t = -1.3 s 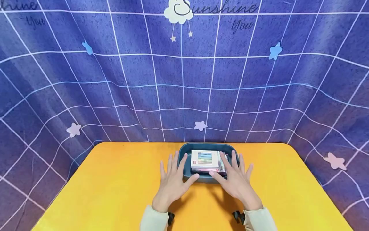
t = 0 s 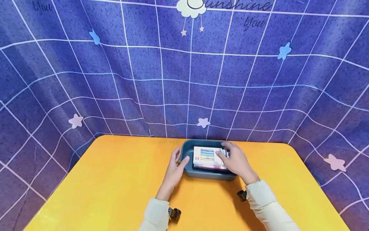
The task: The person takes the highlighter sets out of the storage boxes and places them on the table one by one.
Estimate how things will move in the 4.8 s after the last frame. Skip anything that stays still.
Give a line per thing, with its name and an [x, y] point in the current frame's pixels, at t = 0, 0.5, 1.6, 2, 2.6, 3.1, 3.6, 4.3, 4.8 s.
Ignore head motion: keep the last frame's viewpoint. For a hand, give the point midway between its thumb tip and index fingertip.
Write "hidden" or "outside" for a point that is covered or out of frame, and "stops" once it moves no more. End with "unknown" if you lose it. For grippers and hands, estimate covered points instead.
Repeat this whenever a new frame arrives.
right hand: [215, 147] [214, 148] [213, 148] [213, 147] [212, 148] [212, 150] [213, 151] [213, 157] [213, 161]

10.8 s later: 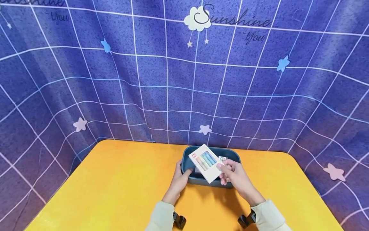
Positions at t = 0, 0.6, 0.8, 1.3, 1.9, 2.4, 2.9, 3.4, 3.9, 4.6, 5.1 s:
white highlighter box with window: [206, 163] [206, 169] [207, 170] [206, 175] [206, 177] [206, 180] [205, 185] [204, 192] [203, 195] [202, 199] [201, 202]
right hand: [214, 167] [212, 174] [213, 175] [212, 180] [212, 183] [211, 186] [210, 192] [209, 200] [208, 203] [206, 209] [203, 214]

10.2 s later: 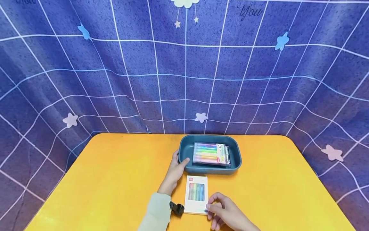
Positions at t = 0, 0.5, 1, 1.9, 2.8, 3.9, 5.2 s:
right hand: [201, 205] [206, 191] [207, 175] [205, 169] [204, 163] [206, 154] [209, 143]

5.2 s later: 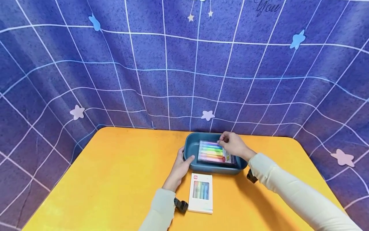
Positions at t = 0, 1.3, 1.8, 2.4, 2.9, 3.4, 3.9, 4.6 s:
clear pack of rainbow highlighters: [214, 152] [215, 152] [214, 153] [210, 156] stops
right hand: [216, 142] [221, 145] [220, 148] [218, 153] [217, 151] [216, 150] [217, 152] [218, 156]

